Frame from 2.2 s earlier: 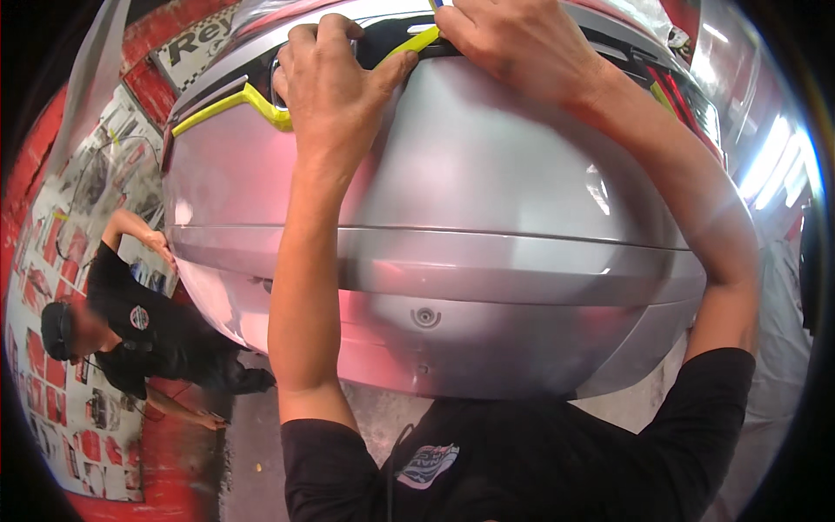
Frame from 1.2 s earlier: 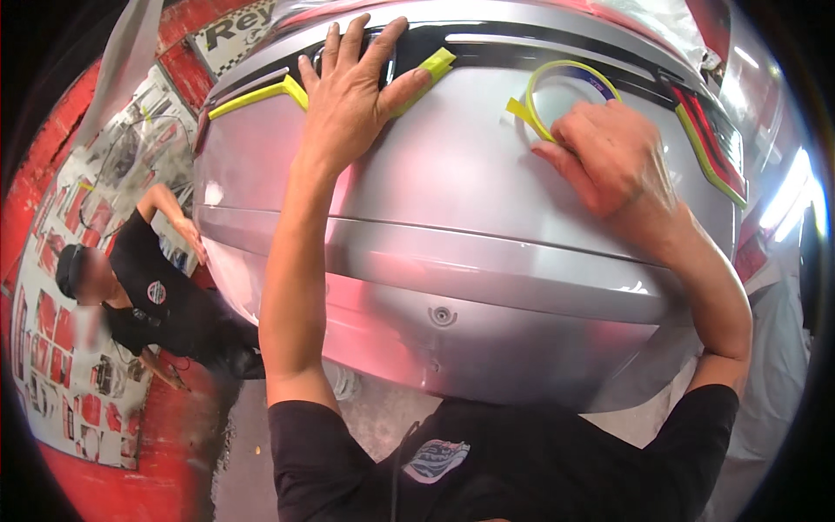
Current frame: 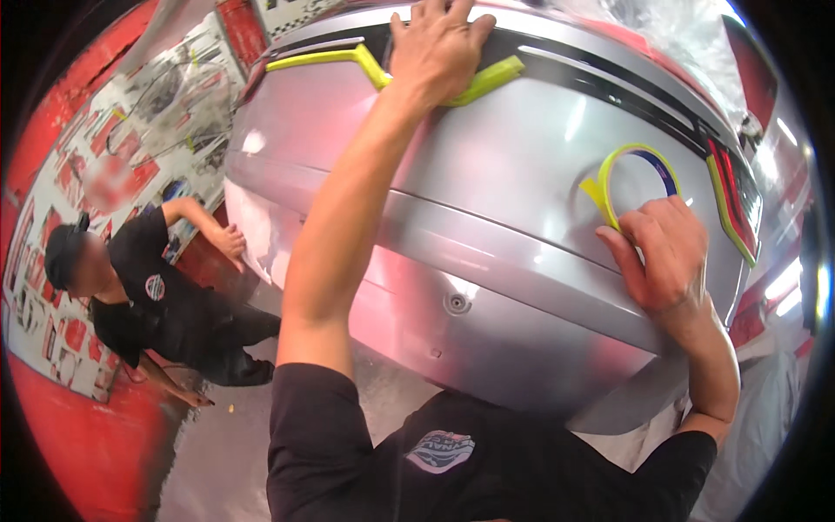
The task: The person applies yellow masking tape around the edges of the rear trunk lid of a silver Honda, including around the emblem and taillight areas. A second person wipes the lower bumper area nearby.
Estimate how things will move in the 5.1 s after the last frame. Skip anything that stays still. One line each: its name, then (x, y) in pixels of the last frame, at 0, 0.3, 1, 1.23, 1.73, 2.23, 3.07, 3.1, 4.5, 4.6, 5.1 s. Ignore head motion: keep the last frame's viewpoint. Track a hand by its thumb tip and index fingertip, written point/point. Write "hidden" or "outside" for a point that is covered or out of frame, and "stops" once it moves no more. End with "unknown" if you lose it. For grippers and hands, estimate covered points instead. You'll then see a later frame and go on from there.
yellow masking tape roll with blue core: (638, 188) (645, 201) (658, 219) (679, 235) (685, 232) (688, 222) (660, 198) (660, 198) (618, 145) (616, 145) (621, 150)
left hand: (485, 25)/outside (434, 89)/(393, 56) (448, 106)/(392, 64) (449, 98)/(410, 48) (484, 72)/(468, 12) unknown
right hand: (608, 234)/(627, 226) (614, 240)/(632, 232) (629, 262)/(649, 254) (649, 273)/(669, 265) (662, 270)/(683, 268) (673, 256)/(678, 245) (645, 245)/(652, 235) (644, 241)/(651, 233) (579, 85)/(545, 72) (575, 84)/(549, 77) (572, 91)/(530, 62)

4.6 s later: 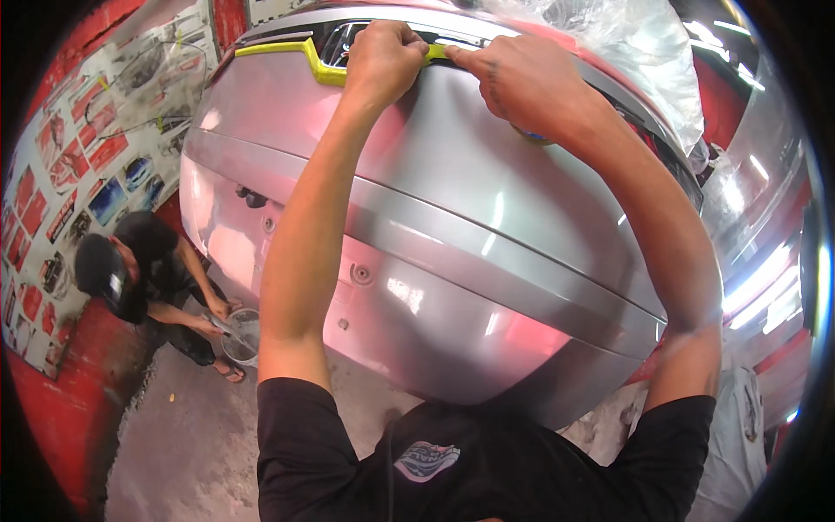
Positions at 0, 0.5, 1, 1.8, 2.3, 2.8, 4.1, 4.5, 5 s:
yellow masking tape roll with blue core: (532, 127) (540, 133) (534, 127) (508, 82) (486, 85) (491, 92) (522, 90) (501, 93) (494, 92)
left hand: (424, 46)/(411, 46) (422, 44)/(405, 33) (427, 50)/(384, 26) (499, 115)/(495, 97) (465, 131)/(469, 110) (474, 127)/(471, 110) (420, 100)/(422, 71) (437, 112)/(438, 89) (430, 114)/(433, 104)
right hand: (493, 71)/(471, 66) (492, 78)/(458, 56) (495, 79)/(456, 53) (546, 56)/(542, 43) (519, 131)/(532, 131) (519, 124)/(532, 125) (506, 140)/(519, 127) (498, 135)/(517, 130) (487, 141)/(501, 128)

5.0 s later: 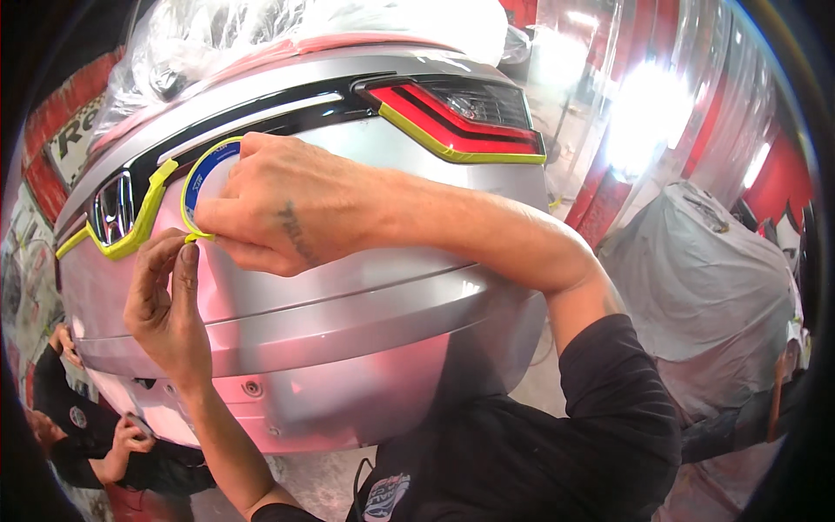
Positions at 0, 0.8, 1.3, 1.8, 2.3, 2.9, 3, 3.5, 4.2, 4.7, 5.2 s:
yellow masking tape roll with blue core: (219, 187) (236, 163) (233, 156) (183, 133) (205, 103) hidden hidden hidden hidden hidden hidden
left hand: (187, 252)/(184, 239) (213, 222)/(198, 202) (203, 223)/(198, 220) (155, 191)/(152, 188) (156, 174)/(149, 181) (161, 186)/(151, 188) (160, 186)/(150, 188) (159, 188)/(148, 191) (161, 186)/(151, 192) (166, 180)/(154, 186) (158, 184)/(150, 184)
right hand: (238, 247)/(239, 227) (254, 199)/(256, 193) (243, 203)/(255, 188) (182, 153)/(205, 141) (222, 116)/(247, 113) (223, 120)/(238, 119) (218, 121)/(230, 120) (210, 120)/(217, 120) (216, 120)/(223, 123) (222, 136)/(240, 131) (212, 137)/(233, 131)

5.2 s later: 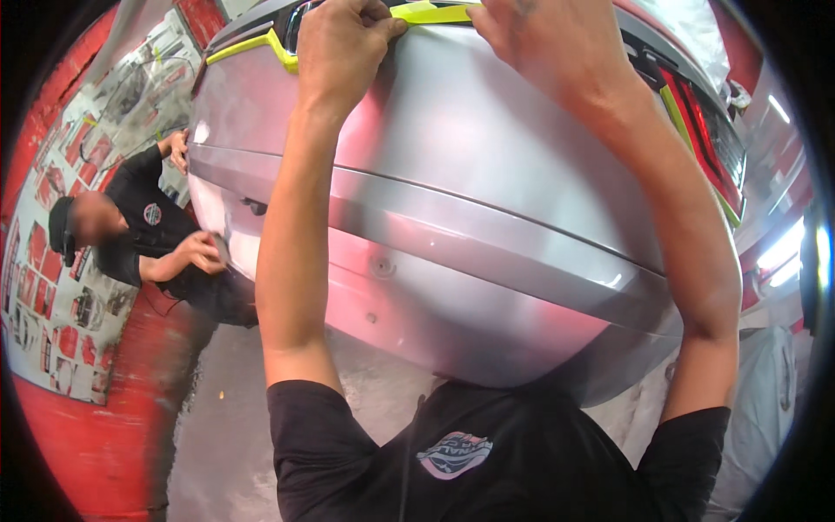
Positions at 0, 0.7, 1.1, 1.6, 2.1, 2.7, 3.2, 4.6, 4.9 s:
yellow masking tape roll with blue core: hidden hidden outside hidden hidden hidden (585, 44) (593, 67) hidden
left hand: (396, 21)/(384, 16) (408, 12)/(384, 11) (405, 9)/(388, 10) (416, 12)/(398, 11) (420, 10)/(397, 11) (423, 12)/(399, 10) (426, 9)/(399, 9) (423, 7)/(400, 1) (418, 6)/(392, 2)
right hand: (496, 7)/(517, 14) (505, 10)/(531, 20) (506, 2)/(525, 7) (506, 1)/(527, 9) (507, 5)/(529, 11) (511, 8)/(533, 16) (542, 29)/outside (583, 33)/(546, 20) (574, 34)/(551, 29)

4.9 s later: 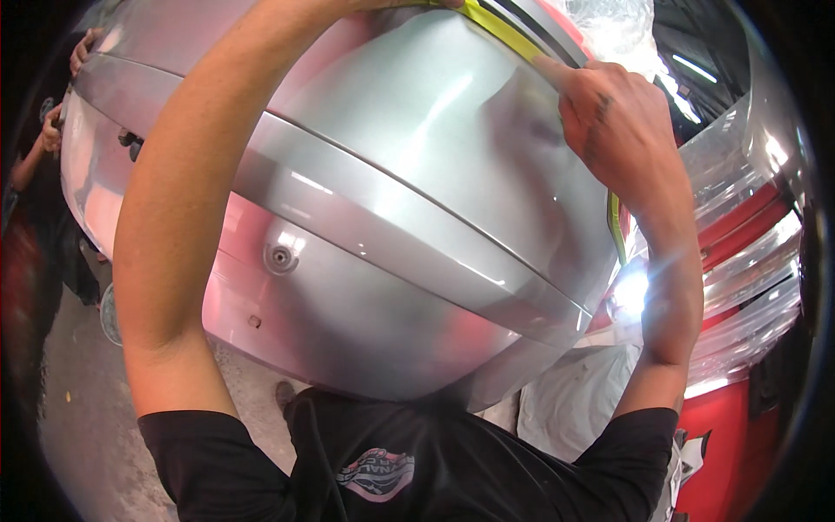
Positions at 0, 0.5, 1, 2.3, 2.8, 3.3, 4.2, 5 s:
right hand: (577, 93)/(556, 79) (577, 92)/(558, 83) (582, 94)/(564, 83) (585, 91)/(561, 65) (584, 98)/(562, 75) (587, 98)/(558, 66) (585, 95)/(561, 72) (590, 83)/(571, 59)

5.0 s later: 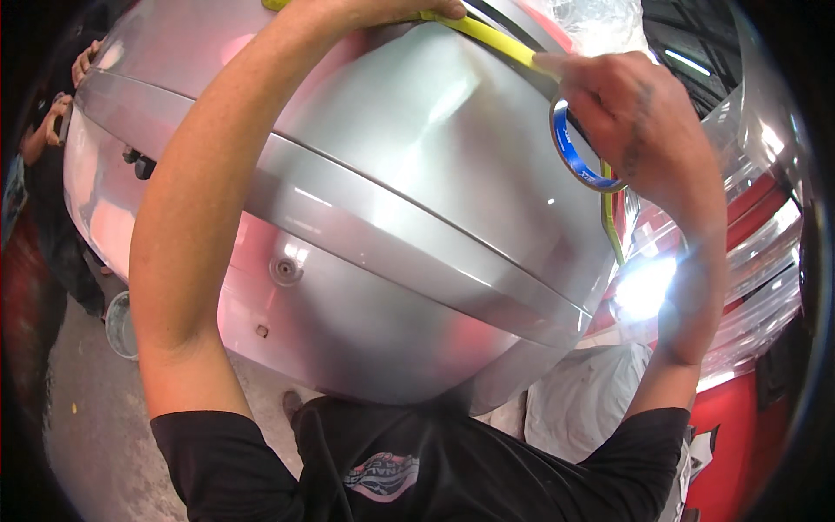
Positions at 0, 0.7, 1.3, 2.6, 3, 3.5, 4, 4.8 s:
left hand: (451, 7)/outside (473, 14)/outside (467, 17)/outside (453, 11)/outside (459, 9)/outside (458, 10)/outside (460, 12)/outside (468, 20)/outside
right hand: (578, 87)/(559, 64) (571, 105)/(548, 84) (571, 104)/(541, 75) (585, 109)/(562, 86) (577, 106)/(552, 82) (584, 107)/(560, 78) (582, 93)/(560, 71) (571, 107)/(550, 83)

